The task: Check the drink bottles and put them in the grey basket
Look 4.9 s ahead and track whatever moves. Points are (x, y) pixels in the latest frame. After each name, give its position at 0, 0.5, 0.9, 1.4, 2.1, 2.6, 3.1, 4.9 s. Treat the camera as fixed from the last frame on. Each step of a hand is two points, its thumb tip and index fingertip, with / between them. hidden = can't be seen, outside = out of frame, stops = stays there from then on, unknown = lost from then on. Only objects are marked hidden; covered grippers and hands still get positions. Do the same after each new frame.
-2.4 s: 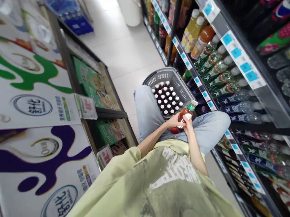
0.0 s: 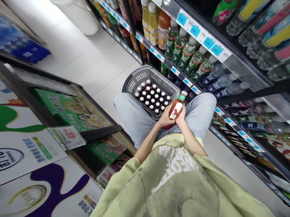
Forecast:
amber tea bottle with white cap: (177, 108) (177, 108) (177, 108) (173, 106) (173, 113) (175, 111) (173, 111) (173, 120)
left hand: (176, 120)/(173, 103) (176, 121)/(173, 103) (176, 121)/(173, 103) (170, 119)/(170, 104) (172, 119)/(175, 114) (177, 119)/(173, 110) (176, 117)/(170, 107) unknown
right hand: (183, 102)/(177, 103) (183, 101)/(176, 103) (182, 102)/(177, 103) (179, 102)/(175, 104) (181, 99)/(174, 105) (181, 101)/(177, 106) (176, 102)/(174, 105) (180, 104)/(174, 108)

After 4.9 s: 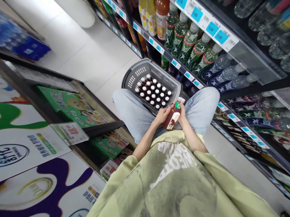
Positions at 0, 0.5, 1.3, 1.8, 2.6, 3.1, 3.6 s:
amber tea bottle with white cap: (173, 116) (165, 117) (152, 106) (154, 107) (156, 109) (156, 109) (158, 111)
right hand: (180, 99)/(174, 104) (160, 111)/(160, 110) (160, 120)/(161, 117) stops

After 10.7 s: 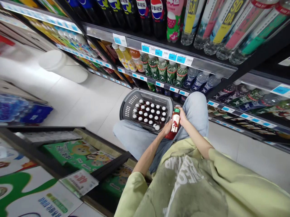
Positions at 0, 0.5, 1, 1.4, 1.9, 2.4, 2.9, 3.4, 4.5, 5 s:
amber tea bottle with white cap: (175, 123) (174, 123) (175, 119) (173, 119) (174, 119) (171, 121) (174, 116) (174, 117) (169, 126) (164, 121)
right hand: (177, 107)/(176, 110) (175, 108)/(176, 110) (174, 110)/(177, 109) (174, 105)/(170, 111) (176, 106)/(177, 110) (172, 107)/(172, 109) (178, 105)/(178, 109) (176, 104)/(173, 109) (162, 115)/(163, 118) (167, 111)/(166, 113)

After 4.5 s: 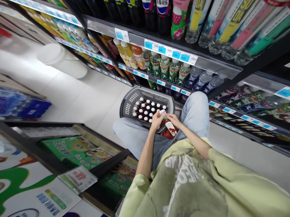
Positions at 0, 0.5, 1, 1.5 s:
amber tea bottle with white cap: (169, 125) (165, 120) (147, 119) (153, 119)
left hand: (166, 113)/(163, 115) (161, 111)/(158, 115) (146, 114)/(143, 115) (152, 116)/(148, 116)
right hand: (163, 114)/(164, 117) (168, 110)/(167, 112) (169, 111)/(170, 112) (168, 113)/(169, 113)

